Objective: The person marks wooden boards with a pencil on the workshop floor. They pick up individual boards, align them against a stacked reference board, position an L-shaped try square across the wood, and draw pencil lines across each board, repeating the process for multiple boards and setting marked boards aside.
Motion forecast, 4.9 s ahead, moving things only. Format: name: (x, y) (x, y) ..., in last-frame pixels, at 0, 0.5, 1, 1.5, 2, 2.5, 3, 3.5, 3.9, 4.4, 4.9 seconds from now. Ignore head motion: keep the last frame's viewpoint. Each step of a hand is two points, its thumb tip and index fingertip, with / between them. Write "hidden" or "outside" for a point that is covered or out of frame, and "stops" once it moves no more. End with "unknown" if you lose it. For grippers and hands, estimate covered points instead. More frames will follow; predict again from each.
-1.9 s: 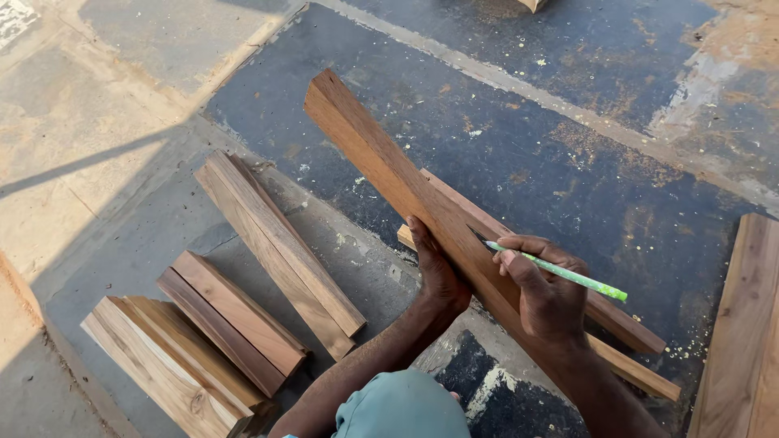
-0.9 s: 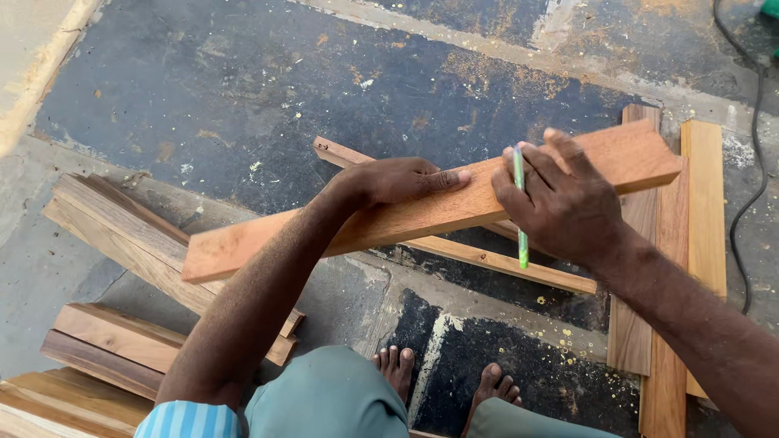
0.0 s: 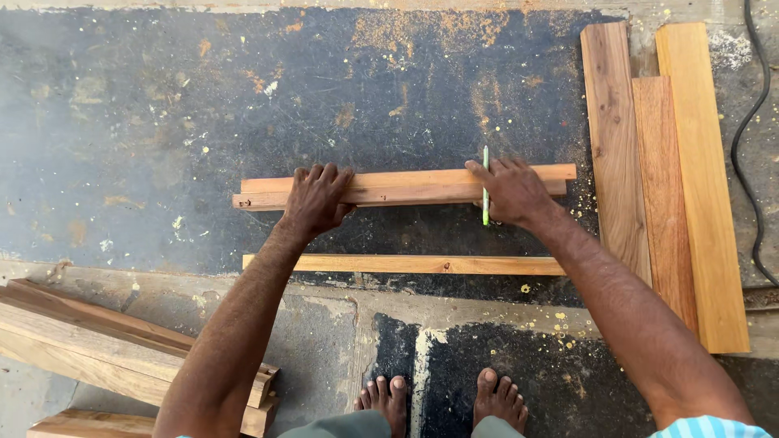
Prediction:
green and white pencil: (486, 185) (575, 189) (581, 193) (576, 198) (573, 282) (588, 218) (594, 227) (572, 257) (563, 265) (555, 265) (552, 253)
salmon-colored wooden board: (408, 179) (405, 172) (393, 171) (392, 176) (388, 179) (388, 179) (382, 204) (379, 214) (379, 213) (410, 203) (406, 202)
pinkish-brown board with end knot: (402, 196) (404, 189) (394, 188) (393, 191) (387, 195) (387, 195) (383, 219) (379, 228) (378, 228) (410, 218) (408, 218)
yellow board with small knot: (405, 264) (405, 264) (405, 264) (405, 264) (389, 263) (384, 243) (384, 243) (380, 245) (379, 243) (413, 235) (410, 234)
left hand: (358, 209)/(353, 169) (251, 181)/(246, 179) (253, 183)/(243, 178) (252, 188)/(237, 188) (246, 258)/(251, 260) (217, 204)/(209, 200) (224, 207)/(228, 199) (197, 231)/(218, 215) (216, 245)/(216, 230) (222, 256)/(204, 213) (170, 233)/(202, 200)
right hand: (483, 205)/(472, 163) (550, 185)/(585, 153) (560, 183)/(587, 158) (558, 186)/(577, 165) (561, 268)/(570, 257) (567, 202)/(588, 176) (573, 211)/(562, 198) (552, 249)/(571, 213) (544, 250)/(565, 219) (531, 245)/(549, 216) (520, 243)/(553, 202)

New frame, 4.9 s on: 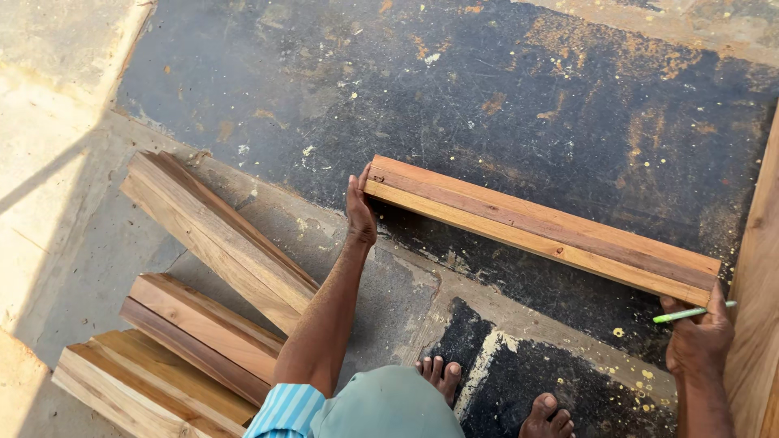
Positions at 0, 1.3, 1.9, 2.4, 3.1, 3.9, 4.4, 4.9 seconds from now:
green and white pencil: (691, 313) (708, 409) outside hidden outside outside (765, 332) outside
gray-brown grained board: (757, 274) outside hidden hidden hidden (562, 218) hidden (656, 129)
left hand: (346, 166)/(372, 149) (310, 195)/(303, 178) (677, 229)/(669, 198) (684, 124)/(756, 119) (508, 108)/(589, 77) (393, 131)/(496, 94) (433, 80)/(498, 24) (585, 165)/(611, 131)
right hand: (659, 290)/(707, 264) (679, 381)/(767, 395) outside outside (752, 300)/(757, 266) outside/(753, 263) (638, 351)/(722, 212) outside

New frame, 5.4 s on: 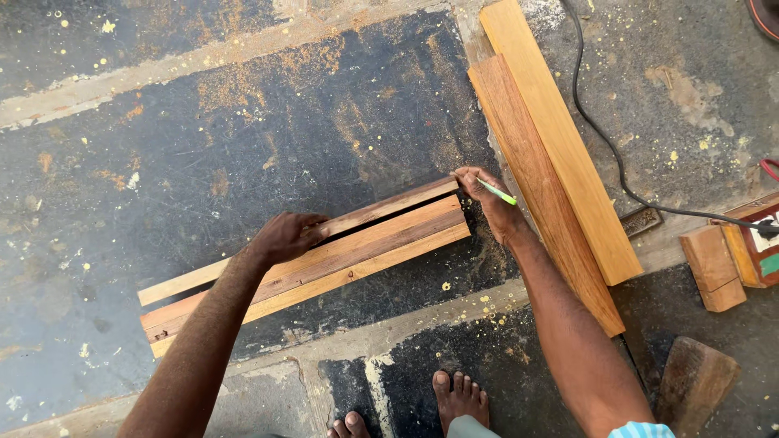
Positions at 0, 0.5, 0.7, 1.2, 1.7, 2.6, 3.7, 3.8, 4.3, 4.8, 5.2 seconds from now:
green and white pencil: (494, 190) (496, 204) (492, 203) (490, 205) (558, 278) (650, 342) (576, 418) (554, 416) (610, 362) (565, 430) (366, 374)
gray-brown grained board: (319, 231) (307, 241) (309, 235) (294, 241) (303, 261) stops
reddish-orange wooden board: (545, 195) (545, 195) (545, 195) (545, 195) (545, 195) (547, 205) (543, 207) (543, 207) (548, 248) (286, 265) (221, 252)
dark metal try square: (639, 221) (639, 221) (639, 221) (639, 221) (639, 221) (639, 221) (527, 333) (521, 335) (500, 361) stops
left hand: (331, 230)/(331, 218) (111, 281)/(117, 281) (107, 322)/(140, 296) (92, 328)/(125, 292) (89, 344)/(94, 330) (328, 309)/(309, 239) (304, 307)/(283, 260) (299, 319)/(278, 274) (342, 304)/(338, 262) (229, 325)/(294, 226) (165, 384)/(238, 255)
right hand: (465, 172)/(452, 169) (468, 190)/(463, 176) (459, 192)/(463, 168) (454, 194)/(458, 169) (533, 275)/(589, 249) (613, 325)/(653, 318) (548, 388)/(539, 379) (537, 386)/(545, 370) (573, 355)/(566, 337) (505, 404)/(527, 338) (311, 367)/(291, 347)

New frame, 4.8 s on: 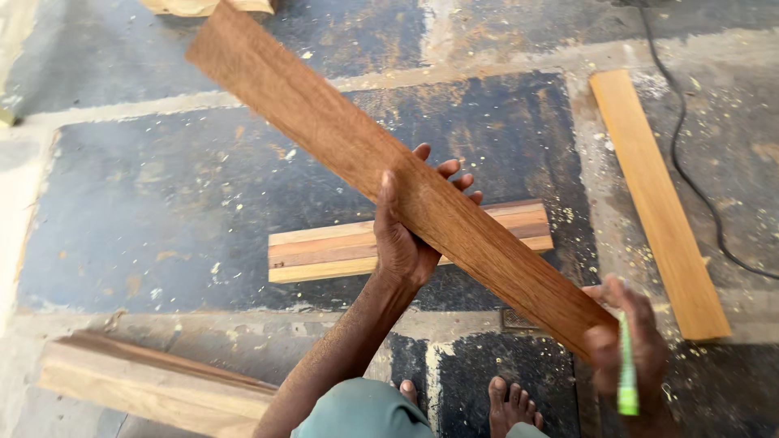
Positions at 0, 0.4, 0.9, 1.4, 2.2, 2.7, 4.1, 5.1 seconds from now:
green and white pencil: (626, 363) (465, 250) (548, 238) (471, 258) (528, 279) (475, 322) (567, 222) (565, 223)
reddish-orange wooden board: (408, 195) (361, 182) (349, 202) (352, 206) (411, 206) (356, 155) (398, 205) (389, 207)
left hand: (389, 182)/(431, 153) (342, 207)/(391, 162) (313, 212)/(359, 193) (318, 220)/(359, 200) (301, 209)/(363, 167) (366, 181)/(355, 141) (420, 208)/(424, 207) (265, 237)/(263, 234)
right hand: (570, 331)/(598, 282) (426, 236)/(417, 218) (499, 230)/(489, 221) (423, 260)/(416, 248) (487, 264)/(467, 285) (454, 307)/(461, 282) (540, 212)/(543, 199) (537, 213)/(542, 197)

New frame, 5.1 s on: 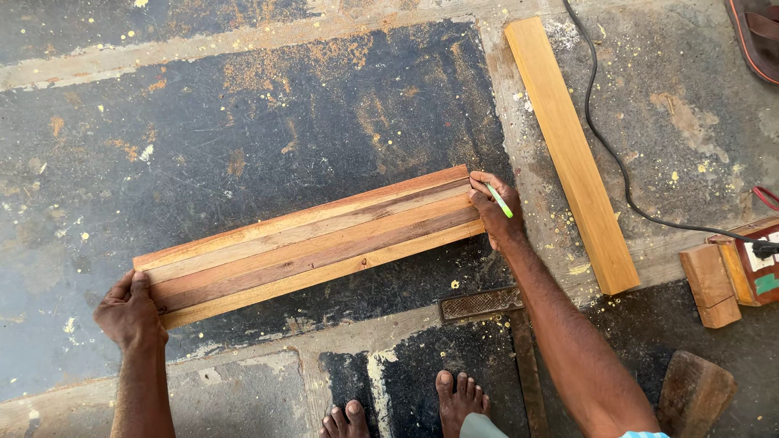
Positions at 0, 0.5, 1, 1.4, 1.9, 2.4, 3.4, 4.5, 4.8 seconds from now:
green and white pencil: (499, 201) (508, 203) (602, 237) (563, 323) (560, 320) (480, 313) (467, 249) (567, 226) (544, 241)
golden yellow wooden board: (571, 156) (571, 156) (570, 152) (478, 176) (211, 186) (205, 204) (184, 215) (264, 158) (293, 187)
left hand: (141, 270)/(137, 265) (133, 273)/(125, 270) (328, 292)/(324, 209) (388, 244)/(339, 184) outside/(68, 157) outside/(44, 195) outside/(1, 225) (275, 174)/(253, 152) (320, 192)/(307, 177)
right hand: (470, 193)/(473, 173) (484, 188)/(493, 178) (566, 240)/(614, 222) (522, 322)/(567, 283) (474, 320)/(430, 289) (375, 312)/(356, 285) (372, 299)/(363, 270) (545, 193)/(536, 184) (528, 212)/(519, 206)

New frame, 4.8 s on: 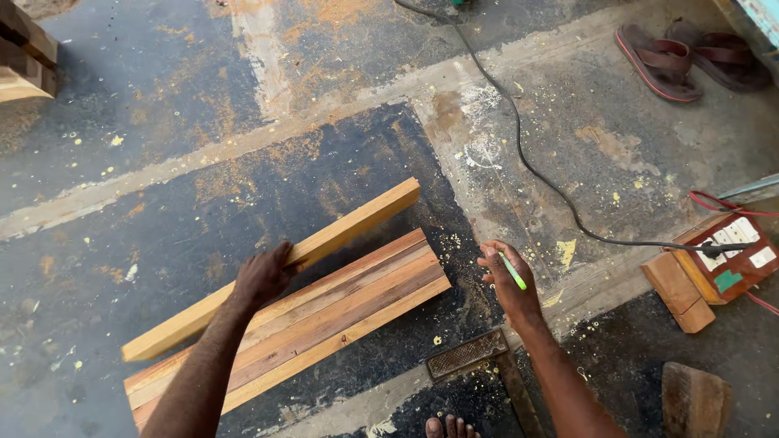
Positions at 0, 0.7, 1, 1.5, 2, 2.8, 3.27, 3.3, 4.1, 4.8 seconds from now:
green and white pencil: (511, 270) (453, 212) (463, 208) (460, 204) (461, 217) (466, 236) (417, 316) (391, 338) (522, 375) (466, 350)
golden yellow wooden board: (278, 265) (293, 286) (309, 265) (303, 264) (298, 263) (276, 294) stops
dark metal try square: (502, 358) (502, 358) (502, 358) (502, 358) (502, 358) (502, 358) (502, 358) (502, 358) (505, 358) (393, 245)
left hand: (302, 266)/(288, 254) (208, 293)/(204, 298) (127, 356)/(139, 344) (125, 354)/(121, 343) (117, 370)/(123, 348) (71, 420)/(128, 372) (208, 335)/(187, 320) (232, 323)/(210, 304) (308, 303)/(301, 283) (366, 246)/(355, 210)
right hand: (489, 248)/(483, 242) (428, 210)/(424, 201) (434, 200)/(429, 192) (425, 196)/(423, 188) (430, 206)/(430, 194) (441, 224)/(437, 214) (399, 314)/(402, 282) (370, 352)/(374, 306) (500, 368)/(532, 344) (442, 331)/(439, 318)

